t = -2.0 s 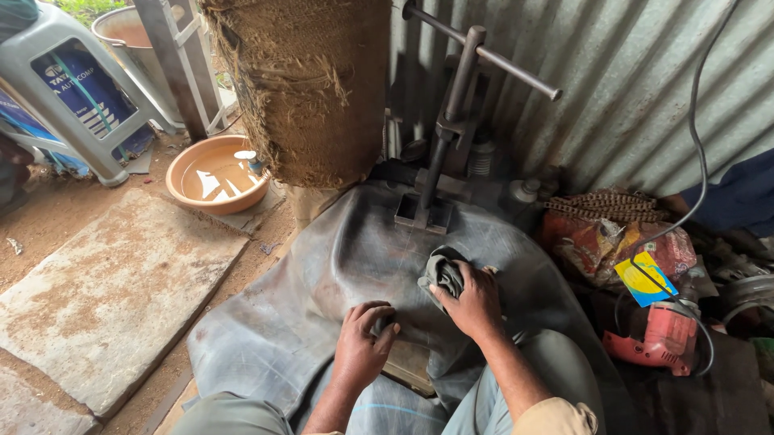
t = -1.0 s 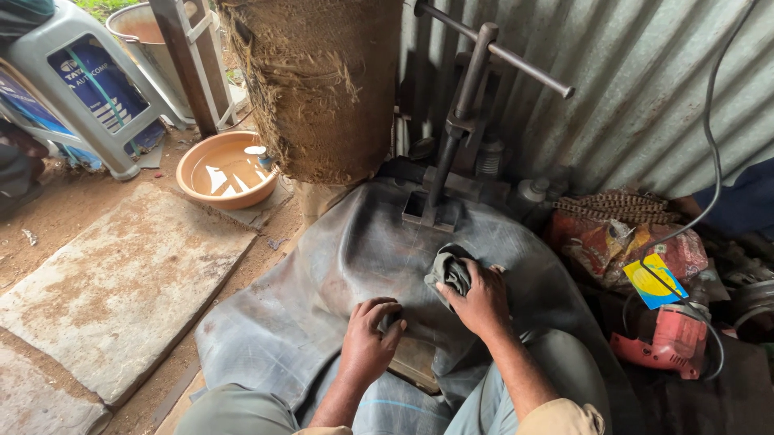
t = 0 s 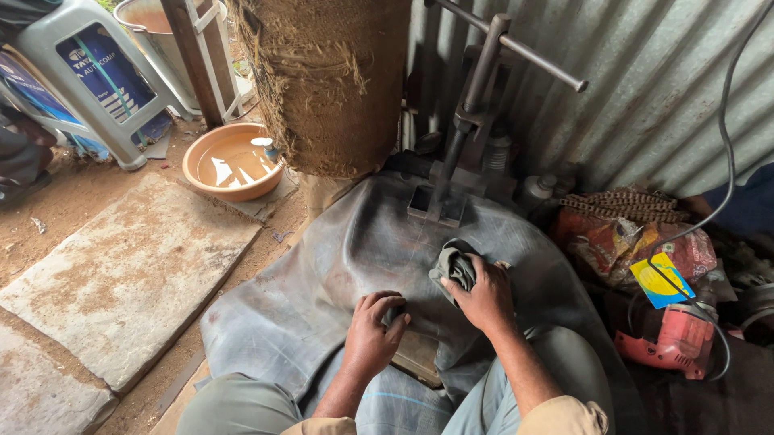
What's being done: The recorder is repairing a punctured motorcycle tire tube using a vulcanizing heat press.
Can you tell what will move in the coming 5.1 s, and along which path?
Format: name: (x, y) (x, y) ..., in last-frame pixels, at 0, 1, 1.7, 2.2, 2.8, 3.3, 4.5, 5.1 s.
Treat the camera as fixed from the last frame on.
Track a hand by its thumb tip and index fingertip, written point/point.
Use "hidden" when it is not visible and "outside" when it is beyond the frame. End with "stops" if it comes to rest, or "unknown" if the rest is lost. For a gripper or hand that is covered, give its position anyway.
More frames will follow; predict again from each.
crumpled gray rag: (455, 266) (455, 266) (456, 266) (412, 295) (360, 298) (278, 289) (351, 293) (348, 286)
left hand: (406, 317)/(403, 301) (406, 316)/(403, 300) (406, 316)/(402, 301) (412, 312)/(393, 280) (353, 285)/(349, 270) (253, 269)/(260, 266) (362, 287)/(353, 272) (352, 275)/(343, 260)
right hand: (443, 280)/(465, 255) (443, 280)/(465, 256) (443, 280)/(466, 257) (422, 306)/(425, 286) (383, 345)/(383, 313) (477, 278)/(433, 263) (472, 288)/(398, 290) (429, 313)/(382, 313)

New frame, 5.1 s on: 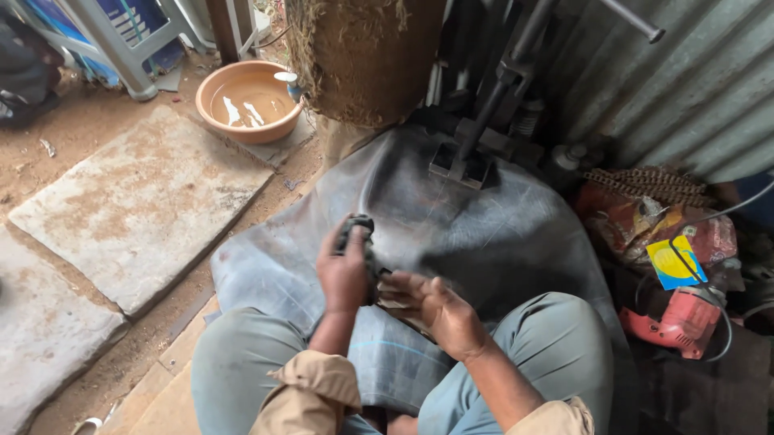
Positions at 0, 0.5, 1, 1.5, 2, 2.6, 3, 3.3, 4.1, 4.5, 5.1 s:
crumpled gray rag: (360, 242) (437, 267) (464, 262) (435, 221) (355, 299) (429, 236) (375, 252) (315, 228) (333, 248) (339, 240) (406, 262)
left hand: (367, 232)/(358, 216) (399, 257)/(455, 255) (355, 234)/(434, 226) (343, 240)/(429, 234) (311, 240)/(389, 214) (354, 248)/(367, 205) (382, 238)/(362, 213) (319, 219)/(308, 211) (323, 223)/(321, 213) (333, 220)/(323, 211) (425, 269)/(413, 240)
right hand: (444, 275)/(393, 272) (424, 280)/(435, 251) (452, 260)/(465, 238) (424, 213)/(434, 201) (336, 315)/(341, 284) (444, 203)/(427, 197) (424, 232)/(364, 230) (433, 239)/(351, 250) (486, 225)/(416, 216) (451, 256)/(389, 262) (456, 258)/(398, 259)

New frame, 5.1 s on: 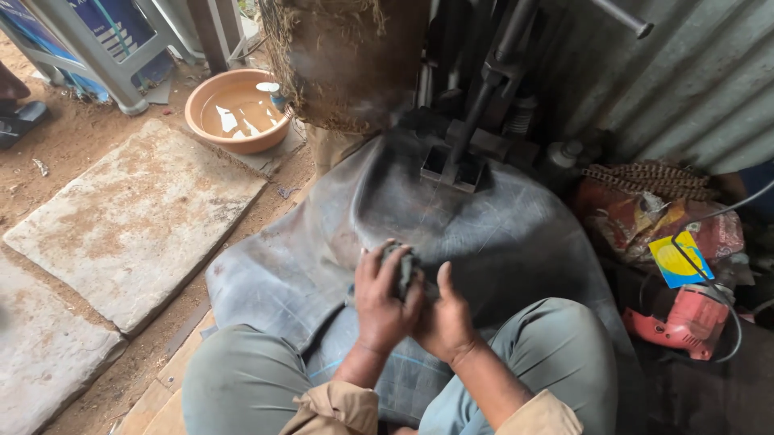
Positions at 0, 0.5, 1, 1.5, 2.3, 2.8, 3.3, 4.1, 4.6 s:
crumpled gray rag: (399, 271) (325, 251) (389, 347) hidden hidden hidden hidden hidden hidden
left hand: (419, 276)/(406, 247) (318, 235)/(314, 234) (407, 311)/(392, 308) (412, 281)/(409, 270) (418, 339)/(409, 330) (380, 294)/(370, 295) (372, 277)/(358, 269) (396, 261)/(387, 254) (393, 245)/(384, 233)
right hand: (451, 263)/(393, 265) (447, 255)/(395, 272) (497, 201)/(470, 208) (503, 196)/(480, 200) (495, 196)/(476, 200) (450, 237)/(451, 232) (436, 250)/(443, 253) (444, 245)/(447, 246) (472, 229)/(474, 229)

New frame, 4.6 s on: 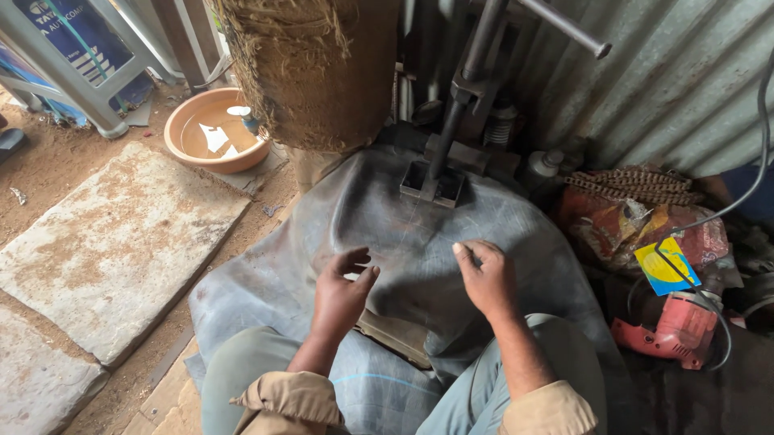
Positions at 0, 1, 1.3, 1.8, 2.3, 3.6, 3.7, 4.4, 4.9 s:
left hand: (374, 267)/(366, 254) (368, 251)/(390, 246) (402, 264)/(394, 249) (398, 272)/(385, 253) (395, 275)/(382, 256) (391, 262)/(345, 222) (377, 254)/(327, 217) (392, 268)/(338, 222) (442, 310)/(425, 256)
right hand: (455, 247)/(457, 246) (416, 276)/(415, 269) (468, 229)/(463, 223) (506, 218)/(506, 213) (484, 237)/(488, 228) (459, 246)/(470, 216) (458, 248)/(474, 210) (474, 238)/(513, 202) (475, 235)/(502, 204)

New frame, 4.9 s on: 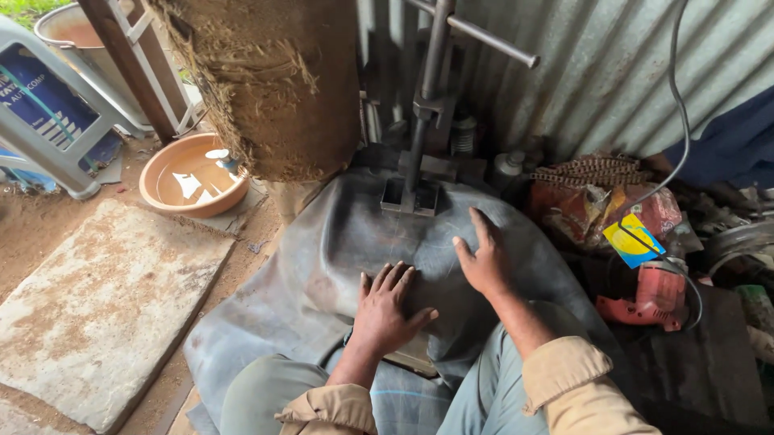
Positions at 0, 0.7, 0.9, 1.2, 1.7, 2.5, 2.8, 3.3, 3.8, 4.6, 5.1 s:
thin metal rod: hidden hidden hidden hidden (494, 11) (460, 190) (454, 199) (441, 207) (447, 200) (437, 208) (451, 195)
left hand: (435, 316)/(411, 267) (428, 298)/(410, 268) (427, 296)/(410, 266) (427, 293)/(409, 267) (426, 295)/(409, 269) (421, 300)/(405, 268) stops
right hand: (455, 240)/(474, 207) (443, 77)/(439, 67) (443, 85)/(438, 75) (439, 84)/(434, 69) outside (497, 178)/(497, 179) (480, 185)/(480, 184) (451, 207)/(453, 205) (462, 202)/(465, 201) (449, 207)/(452, 204) (472, 194)/(476, 195)

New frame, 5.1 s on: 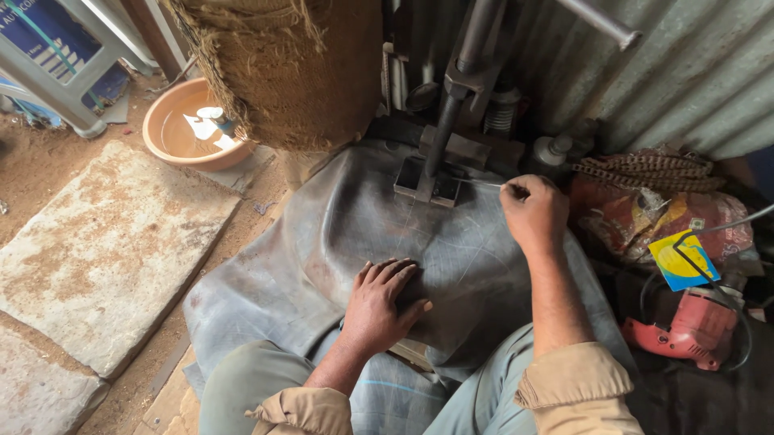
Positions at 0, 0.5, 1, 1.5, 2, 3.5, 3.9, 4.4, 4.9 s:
thin metal rod: (480, 182) (479, 183) (474, 195) (474, 187) (468, 185) (480, 184) (471, 172) (466, 176) (472, 178)
right hand: (505, 185)/(510, 187) (508, 185)/(512, 188) (498, 189)/(502, 191) (500, 182)/(505, 186) (490, 184)/(493, 185) (501, 184)/(505, 183) (490, 173)/(497, 174) (477, 176)/(482, 171) (481, 178)/(485, 176)

